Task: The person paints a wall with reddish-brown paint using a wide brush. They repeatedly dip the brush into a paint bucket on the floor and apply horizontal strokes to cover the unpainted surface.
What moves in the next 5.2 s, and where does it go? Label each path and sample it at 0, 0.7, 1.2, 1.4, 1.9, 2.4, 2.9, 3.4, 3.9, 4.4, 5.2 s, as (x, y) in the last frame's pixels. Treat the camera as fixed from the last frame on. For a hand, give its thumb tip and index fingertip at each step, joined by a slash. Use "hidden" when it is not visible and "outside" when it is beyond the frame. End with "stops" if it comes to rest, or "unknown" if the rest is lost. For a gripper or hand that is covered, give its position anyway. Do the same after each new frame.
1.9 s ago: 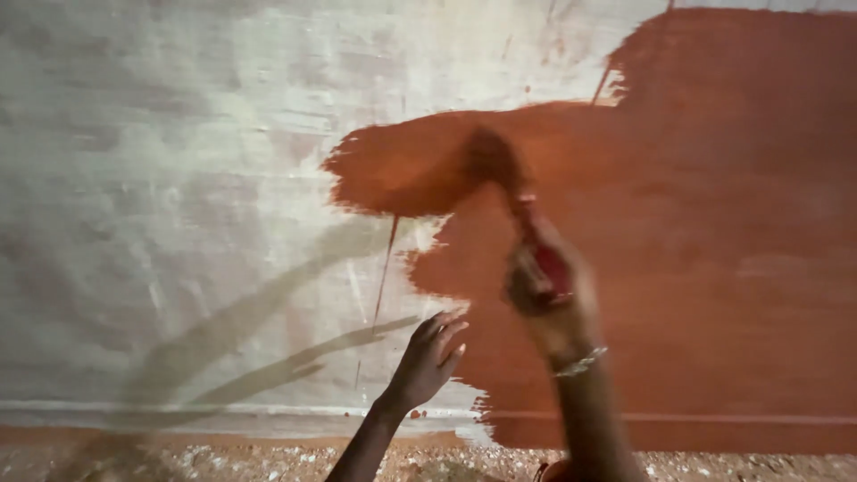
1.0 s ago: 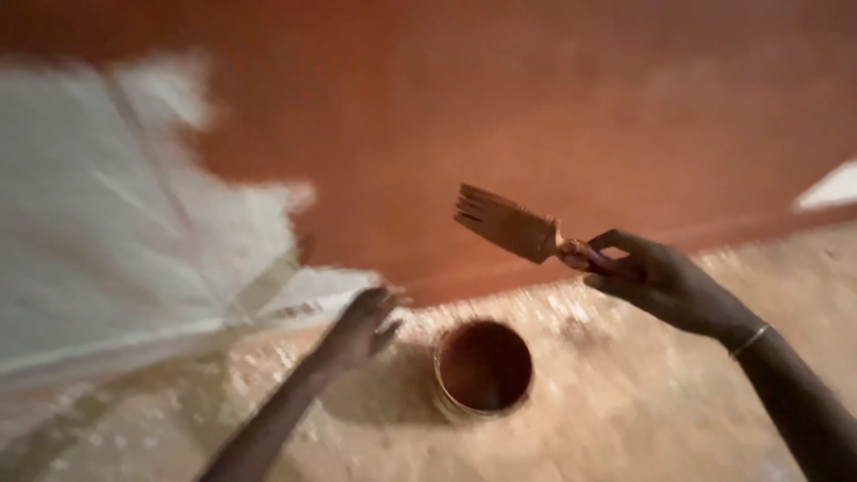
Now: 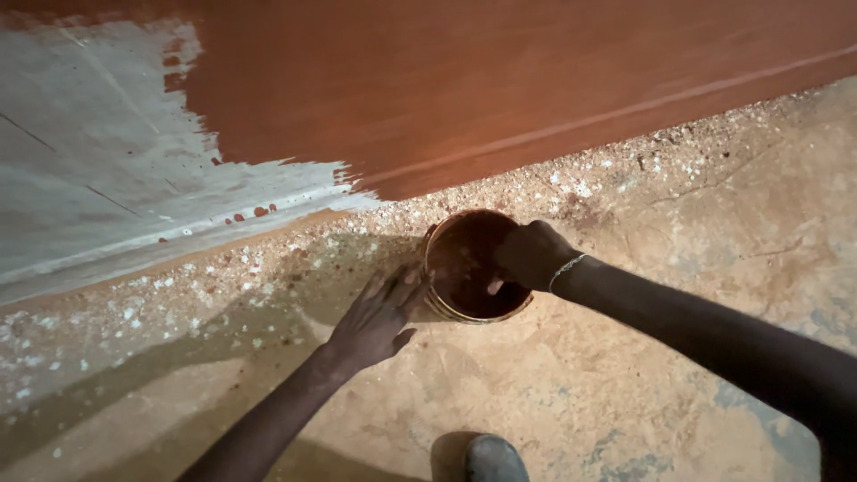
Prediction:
wide paintbrush with red handle: (495, 283) (564, 290) (599, 299) (604, 300) (570, 277) (606, 282) (568, 270) (590, 291) (639, 285) (587, 289) (567, 287)
right hand: (497, 283)/(515, 270) (601, 309)/(567, 286) (646, 322)/(604, 296) (653, 324)/(609, 294) (618, 280)/(609, 295) (632, 283)/(684, 302) (619, 285)/(588, 267) (636, 309)/(598, 288) (700, 311)/(655, 279) (627, 287)/(622, 309) (628, 295)/(581, 276)

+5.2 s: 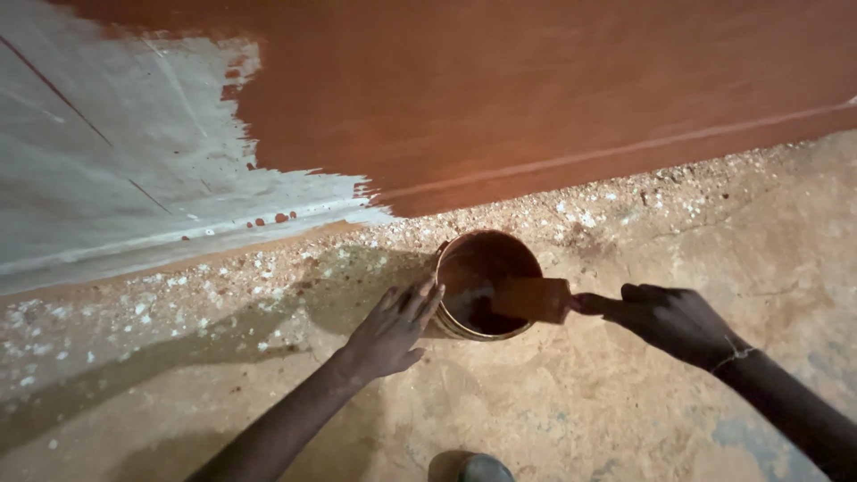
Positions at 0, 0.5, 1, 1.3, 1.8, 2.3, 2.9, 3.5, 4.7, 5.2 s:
wide paintbrush with red handle: (568, 303) (610, 294) (591, 297) (594, 305) (604, 220) outside outside outside outside outside
left hand: (424, 352)/(438, 286) (423, 352)/(438, 284) (425, 356)/(437, 284) (420, 351)/(432, 287) (382, 256)/(389, 228) (219, 68)/(209, 28) (163, 116)/(138, 61) (174, 126)/(91, 43) (225, 137)/(163, 43) (272, 36)/(293, 28)
right hand: (628, 313)/(582, 292) (675, 309)/(619, 287) (644, 308)/(622, 295) (636, 302)/(621, 318) (655, 256)/(641, 232) outside/(142, 29) outside outside outside outside

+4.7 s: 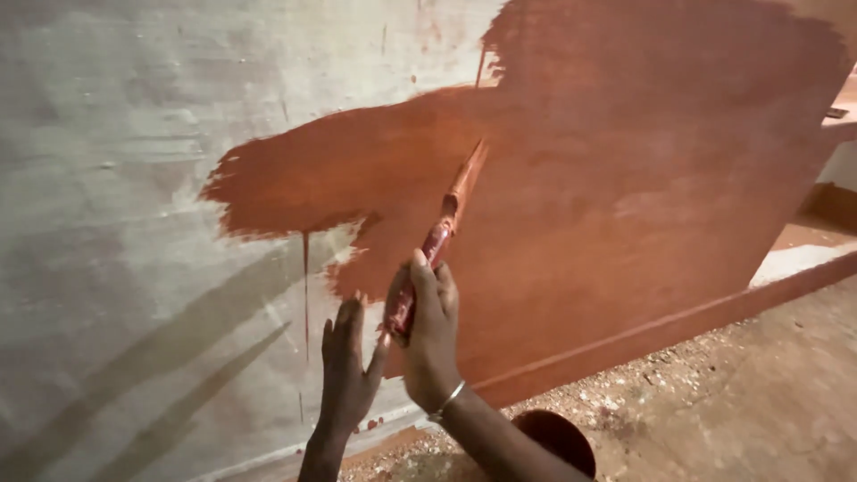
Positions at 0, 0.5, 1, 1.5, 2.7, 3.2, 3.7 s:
wide paintbrush with red handle: (443, 226) (452, 216) (435, 230) (293, 244) (357, 275) (437, 272) (299, 325)
left hand: (384, 340)/(361, 297) (436, 286)/(435, 280) (460, 305)/(440, 288) (344, 335)/(342, 328) (344, 341)/(344, 311) (417, 334)/(414, 299) (361, 347)/(352, 307)
right hand: (416, 260)/(412, 284) (424, 267)/(416, 270) (416, 286)/(424, 265) (284, 303)/(277, 309) (352, 327)/(342, 340) (423, 315)/(410, 331) (335, 356)/(328, 378)

